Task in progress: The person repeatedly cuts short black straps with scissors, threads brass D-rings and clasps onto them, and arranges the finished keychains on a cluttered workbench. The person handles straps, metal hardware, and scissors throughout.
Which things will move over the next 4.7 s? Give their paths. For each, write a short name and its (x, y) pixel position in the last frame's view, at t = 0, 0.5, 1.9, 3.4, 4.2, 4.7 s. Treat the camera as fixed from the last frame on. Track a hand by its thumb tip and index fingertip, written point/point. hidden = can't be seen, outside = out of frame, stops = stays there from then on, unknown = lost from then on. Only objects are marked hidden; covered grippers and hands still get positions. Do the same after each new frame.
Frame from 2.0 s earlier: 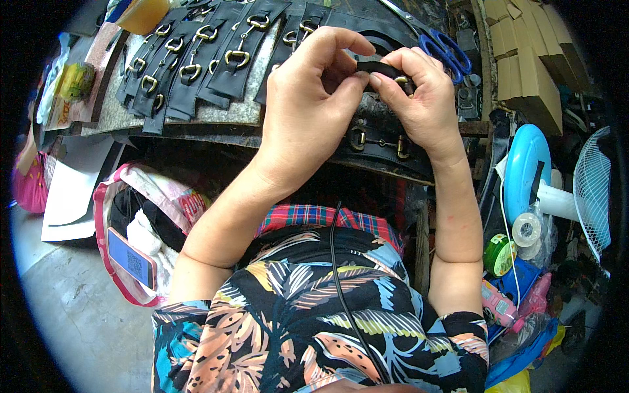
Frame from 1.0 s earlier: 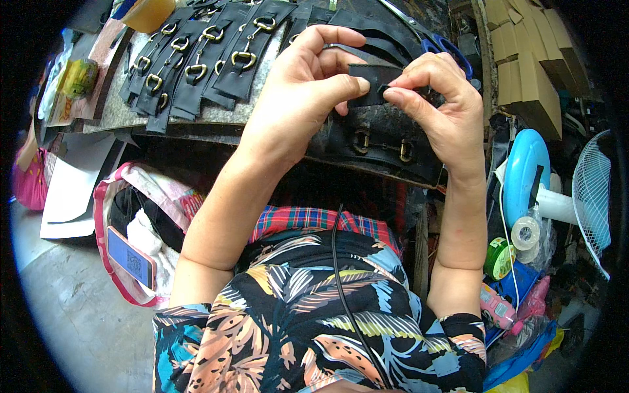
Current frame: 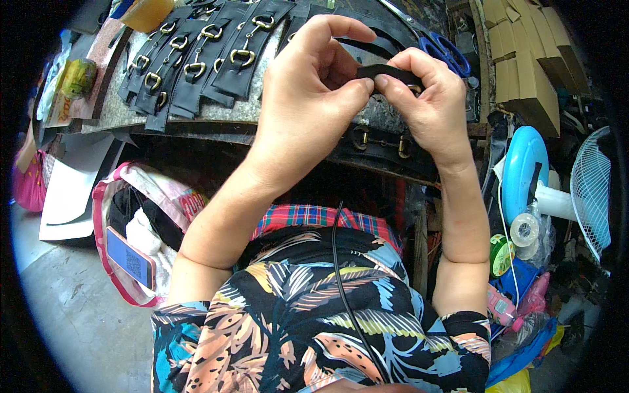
black strap with brass horsebit: (391, 74) (375, 63) (394, 72) (380, 71) (389, 79) (386, 78)
left hand: (370, 87)/(368, 38) (380, 76)/(378, 43) (374, 77)/(385, 51) (360, 54)/(365, 54) (352, 53)/(360, 64) (354, 71)/(361, 74)
right hand: (376, 80)/(385, 77) (380, 63)/(380, 67) (372, 67)/(383, 58) (408, 62)/(384, 49) (366, 88)/(386, 47) (368, 94)/(375, 51)

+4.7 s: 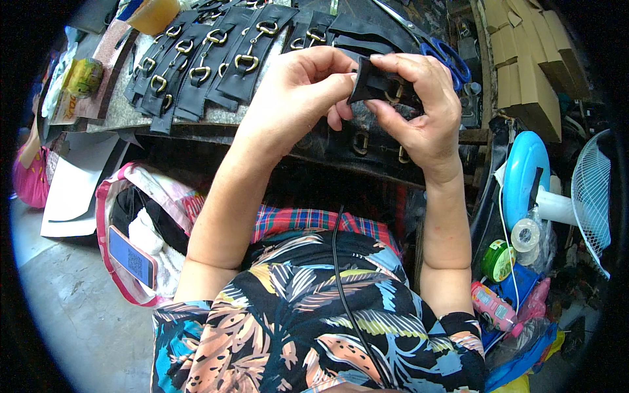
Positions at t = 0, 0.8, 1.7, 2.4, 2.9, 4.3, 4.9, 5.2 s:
black strap with brass horsebit: (385, 84) (380, 99) (376, 95) (375, 92) (370, 89) (391, 79) (381, 84) (381, 85)
left hand: (354, 78)/(362, 80) (363, 86)/(369, 90) (345, 74)/(345, 57) (356, 81)/(363, 59) (350, 90)/(354, 83) (375, 87)/(366, 73) stops
right hand: (368, 101)/(375, 58) (401, 105)/(389, 90) (395, 87)/(404, 77) (375, 98)/(375, 77) (375, 94)/(381, 78) (390, 88)/(399, 72) (386, 89)/(394, 79) (388, 91)/(396, 83)

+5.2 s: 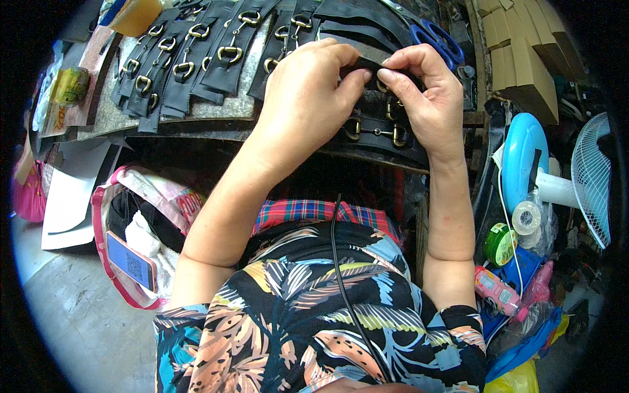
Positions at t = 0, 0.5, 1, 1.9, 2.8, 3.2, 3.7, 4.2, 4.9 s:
black strap with brass horsebit: (371, 68) (381, 67) (370, 67) (357, 71) (373, 96) (383, 98) (373, 94) (408, 99) (387, 94)
left hand: (364, 73)/(356, 60) (370, 62)/(370, 72) (361, 62)/(364, 70) (336, 58)/(332, 33) (324, 85)/(336, 73) (358, 96)/(368, 85) (356, 96)/(361, 79) (394, 100)/(394, 84) (383, 90)/(397, 70)
right hand: (379, 74)/(387, 65) (383, 75)/(397, 56) (373, 81)/(384, 71) (371, 90)/(361, 83) (416, 110)/(418, 93) (417, 110)/(422, 102) (419, 98)/(426, 97) (419, 96)/(421, 86) (426, 102)/(428, 97)

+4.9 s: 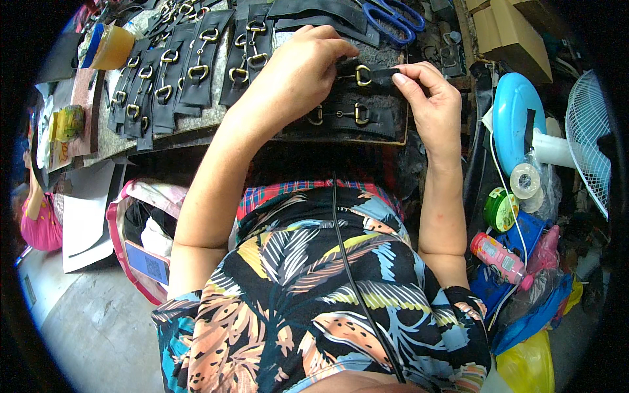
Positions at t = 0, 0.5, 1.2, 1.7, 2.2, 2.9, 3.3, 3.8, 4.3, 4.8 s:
black strap with brass horsebit: (351, 76) (367, 43) (309, 27) (299, 47) (315, 53) (329, 52) (333, 44) (340, 46) (332, 51) (350, 58)
left hand: (346, 72)/(356, 51) (358, 62)/(359, 36) (299, 30)/(304, 23) (291, 49)/(300, 40) (301, 61)/(306, 56) (318, 68)/(307, 56) (331, 67)/(320, 40) (320, 65)/(317, 46) (309, 45)/(323, 35) (330, 45)/(332, 42)
right hand: (391, 76)/(394, 71) (374, 49)/(379, 42) (338, 34)/(337, 24) (305, 61)/(315, 44) (314, 70)/(312, 62) (324, 54)/(332, 59) (334, 37)/(337, 50) (332, 55)/(336, 61) (330, 54)/(333, 58) (347, 56)/(346, 44)

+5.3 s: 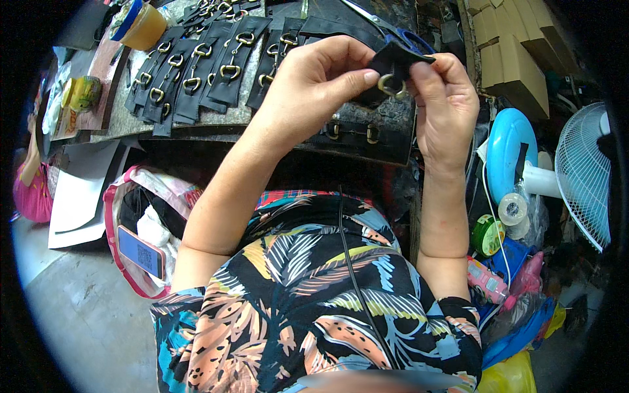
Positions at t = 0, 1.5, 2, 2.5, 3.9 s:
black strap with brass horsebit: (389, 74) (373, 85) (347, 88) (352, 89) (364, 91)
left hand: (377, 77)/(379, 64) (348, 97)/(370, 89) (310, 80)/(323, 61) (337, 94)/(344, 75) (322, 85)/(326, 71)
right hand: (417, 64)/(418, 59) (380, 81)/(393, 86) (380, 90)/(387, 76) (397, 87)/(400, 84) (407, 90)/(419, 84)

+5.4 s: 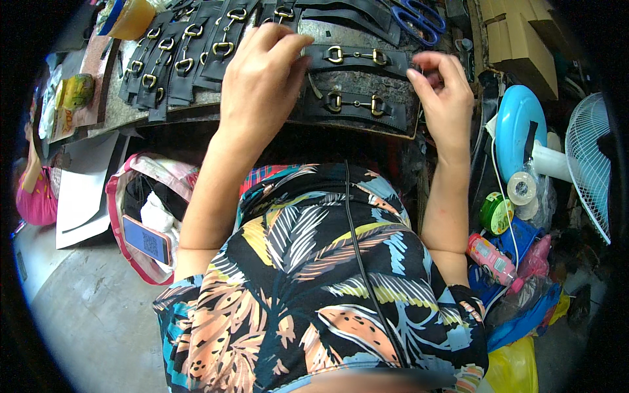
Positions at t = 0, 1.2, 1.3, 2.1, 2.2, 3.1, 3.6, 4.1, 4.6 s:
black strap with brass horsebit: (356, 104) (369, 78) (369, 74) (360, 89) stops
left hand: (309, 60)/(312, 41) (328, 91)/(332, 71) (333, 93)/(336, 71) (301, 93)/(307, 78) (300, 88)/(306, 74) (321, 107)/(321, 75) (320, 103)/(318, 76) (319, 92)/(338, 63) (328, 102)/(342, 60)
right hand: (408, 74)/(416, 58) (397, 92)/(402, 73) (394, 93)/(396, 72) (402, 90)/(407, 73) (404, 90)/(408, 73) (399, 99)/(410, 82) (399, 100)/(413, 82) (385, 79)/(378, 62) (385, 81)/(385, 59)

